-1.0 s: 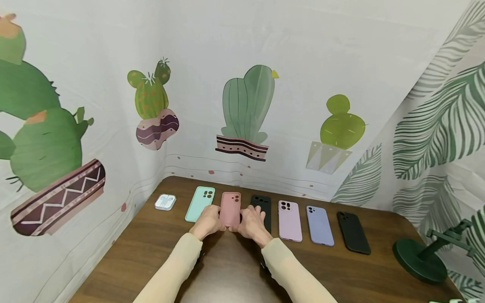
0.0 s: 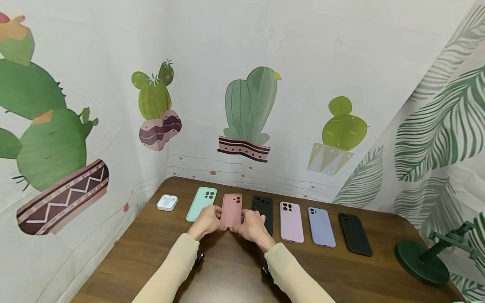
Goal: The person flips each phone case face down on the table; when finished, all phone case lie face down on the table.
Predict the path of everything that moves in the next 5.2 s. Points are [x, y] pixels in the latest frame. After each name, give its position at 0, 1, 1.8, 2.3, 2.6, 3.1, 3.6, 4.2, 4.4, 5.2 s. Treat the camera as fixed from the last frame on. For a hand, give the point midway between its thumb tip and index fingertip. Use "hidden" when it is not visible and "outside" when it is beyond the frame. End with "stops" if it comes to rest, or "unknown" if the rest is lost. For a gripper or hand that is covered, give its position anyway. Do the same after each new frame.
left hand: [225, 221] [230, 223] [236, 223] [232, 219] [228, 211] [221, 212] [222, 220] [223, 224] [223, 223] [220, 221]

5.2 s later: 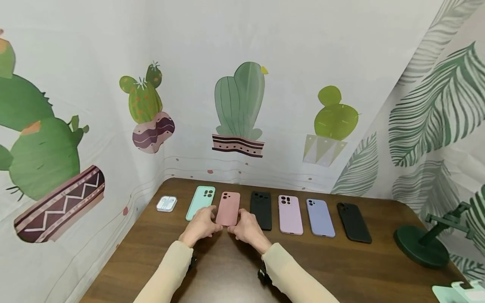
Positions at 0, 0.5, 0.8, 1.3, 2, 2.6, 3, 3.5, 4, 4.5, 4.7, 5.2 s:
left hand: [220, 218] [201, 215] [190, 215] [192, 216] [192, 216] [193, 218] [193, 218] [196, 217] [198, 213] [191, 203] [188, 205] [186, 212]
right hand: [233, 222] [217, 226] [209, 225] [206, 222] [205, 221] [202, 218] [202, 218] [202, 213] [197, 215] [196, 224] stops

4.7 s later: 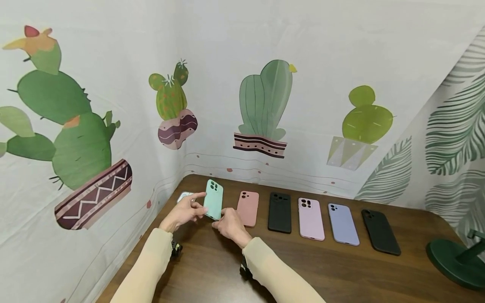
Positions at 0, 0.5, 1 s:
left hand: [208, 202] [206, 209] [206, 217]

